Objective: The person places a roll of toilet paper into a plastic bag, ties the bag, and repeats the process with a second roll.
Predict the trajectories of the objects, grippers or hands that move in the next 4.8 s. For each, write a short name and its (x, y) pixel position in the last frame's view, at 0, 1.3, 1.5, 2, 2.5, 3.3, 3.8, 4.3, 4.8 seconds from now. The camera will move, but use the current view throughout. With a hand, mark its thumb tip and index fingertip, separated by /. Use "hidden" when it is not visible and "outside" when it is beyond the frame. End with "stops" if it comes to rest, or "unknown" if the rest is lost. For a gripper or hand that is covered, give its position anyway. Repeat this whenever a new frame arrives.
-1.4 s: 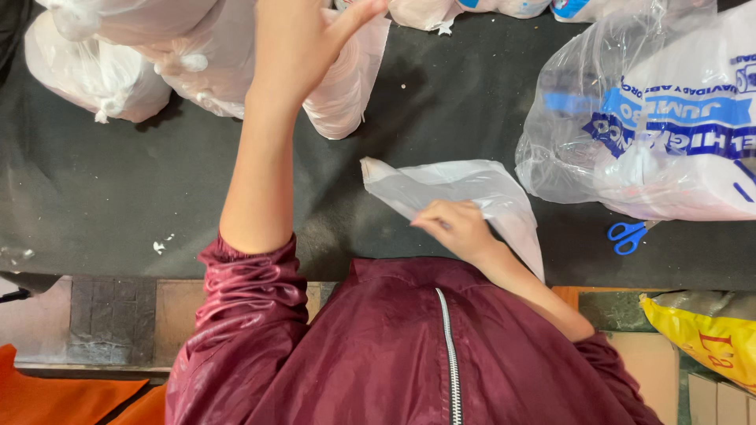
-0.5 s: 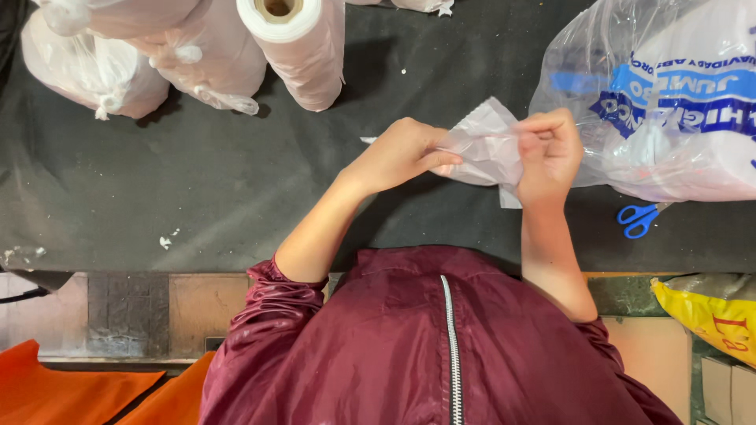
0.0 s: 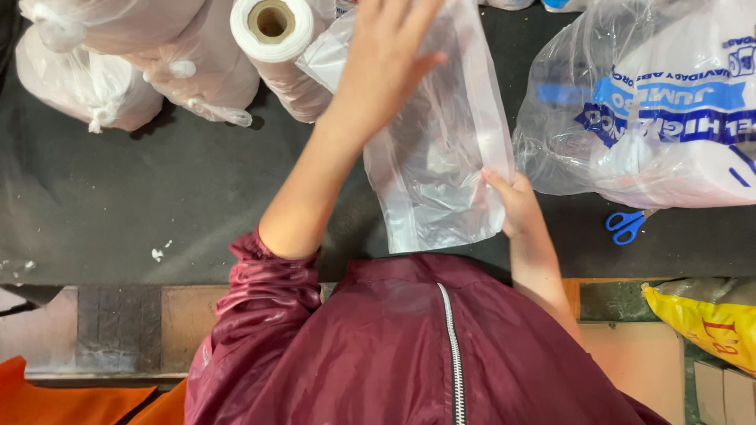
small clear plastic bag: (435, 142) (385, 118) stops
right hand: (479, 178)/(477, 182) (445, 177)/(447, 166) (445, 178)/(447, 168) (445, 177)/(449, 166) (439, 178)/(446, 171) (449, 175)/(443, 172) stops

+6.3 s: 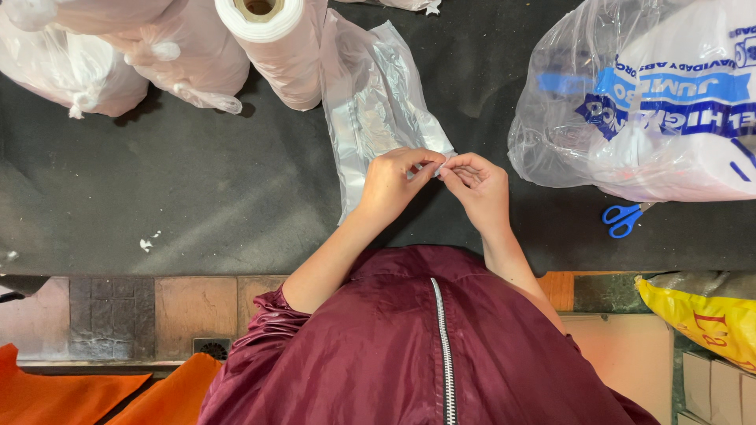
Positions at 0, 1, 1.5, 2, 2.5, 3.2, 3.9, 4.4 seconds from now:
left hand: (435, 165)/(443, 163) (434, 168)/(438, 166) (433, 168)/(436, 167) (436, 167)/(439, 162) (436, 169)/(440, 166) (434, 165)/(435, 165) (439, 168)/(438, 165) (410, 147)/(410, 144)
right hand: (439, 171)/(442, 167) (441, 168)/(444, 163) (442, 168)/(442, 162) (444, 168)/(443, 163) (443, 170)/(444, 165) (444, 170)/(442, 166) (445, 169)/(446, 168) (455, 171)/(455, 171)

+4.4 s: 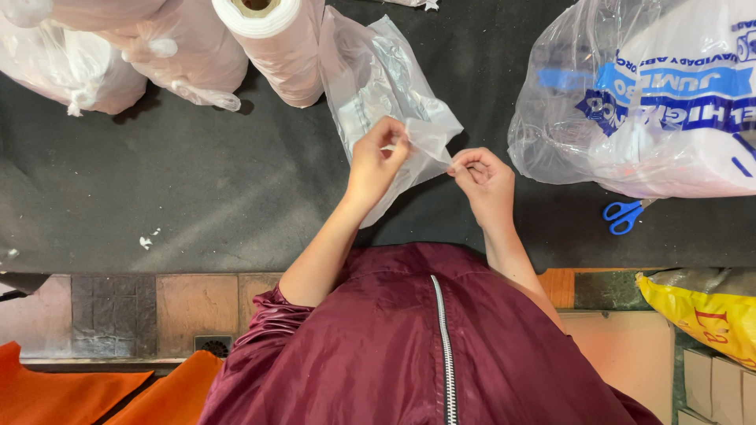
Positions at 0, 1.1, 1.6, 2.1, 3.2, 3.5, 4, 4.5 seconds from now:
small clear plastic bag: (385, 104) (382, 128) (415, 124) (417, 117) (427, 151) (419, 157) (433, 140) (421, 145)
left hand: (409, 143)/(410, 140) (437, 156)/(432, 152) (422, 179)/(432, 147) (343, 147)/(354, 126) (367, 178)/(372, 153) (366, 167)/(370, 157) (395, 186)/(384, 156) (374, 147)/(355, 158)
right hand: (455, 167)/(455, 167) (448, 181)/(460, 138) (447, 159)/(455, 163) (487, 149)/(493, 166) (451, 177)/(459, 178) (457, 171)/(471, 164) (470, 162)/(482, 163) (481, 167)/(484, 168)

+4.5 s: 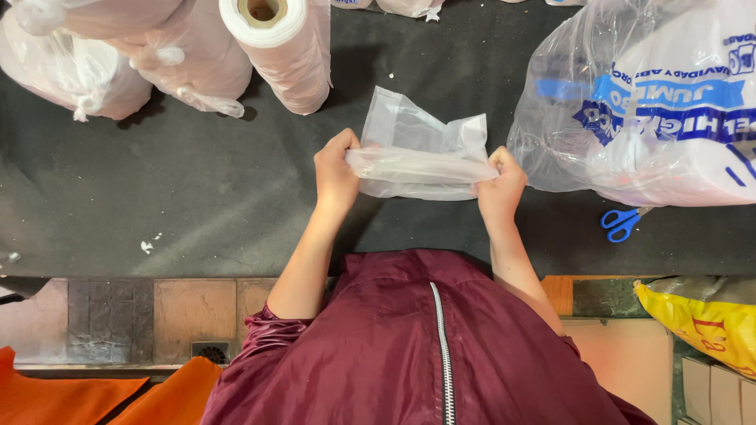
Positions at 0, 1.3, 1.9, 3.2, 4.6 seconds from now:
small clear plastic bag: (422, 151) (446, 162) (420, 135) (404, 136) (434, 134)
left hand: (375, 153)/(356, 163) (397, 192)/(388, 154) (354, 132)/(378, 110) (464, 200)/(481, 189) (457, 165)/(469, 114)
right hand: (481, 173)/(484, 175) (507, 134)/(521, 157) (477, 165)/(483, 167) (395, 174)/(408, 155) (426, 171)/(435, 140)

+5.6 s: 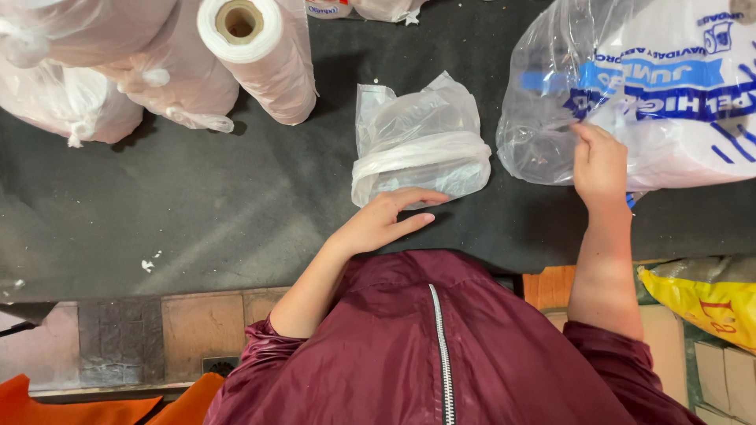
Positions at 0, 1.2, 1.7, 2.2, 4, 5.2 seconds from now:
large printed toilet paper package: (632, 92) (646, 77) (643, 84) (645, 100) (676, 96) (613, 76)
white toilet paper roll: hidden (678, 110) (678, 110) (678, 110) (667, 85) (524, 184)
left hand: (430, 214)/(446, 198) (571, 167)/(567, 161) (553, 168)/(565, 174) (538, 178)/(530, 191) (577, 125)/(616, 96) (402, 187)/(384, 180)
right hand: (587, 135)/(574, 119) (605, 144)/(599, 148) (667, 120)/(691, 152) (734, 100)/outside outside (520, 245)/(549, 192)

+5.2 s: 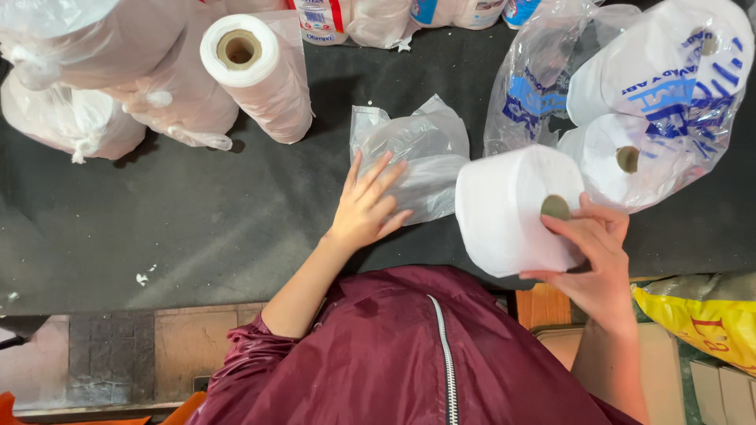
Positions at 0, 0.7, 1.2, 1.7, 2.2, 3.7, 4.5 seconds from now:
small clear plastic bag: (413, 156) (398, 139) (407, 119) (381, 132) (381, 139) (409, 135) (415, 142)
white toilet paper roll: (522, 210) (423, 202) (410, 159) (404, 140) (398, 142) (411, 115) (411, 115)
left hand: (404, 210)/(385, 203) (421, 212)/(424, 176) (380, 188)/(358, 163) (427, 177)/(414, 165) (440, 120)/(441, 119) (355, 205)/(344, 204) (359, 192)/(349, 207)
right hand: (519, 270)/(547, 217) (407, 242)/(411, 205) (402, 194)/(421, 169) (385, 169)/(402, 152) (414, 195)/(412, 167) (404, 200)/(408, 184) (468, 197)/(453, 191)

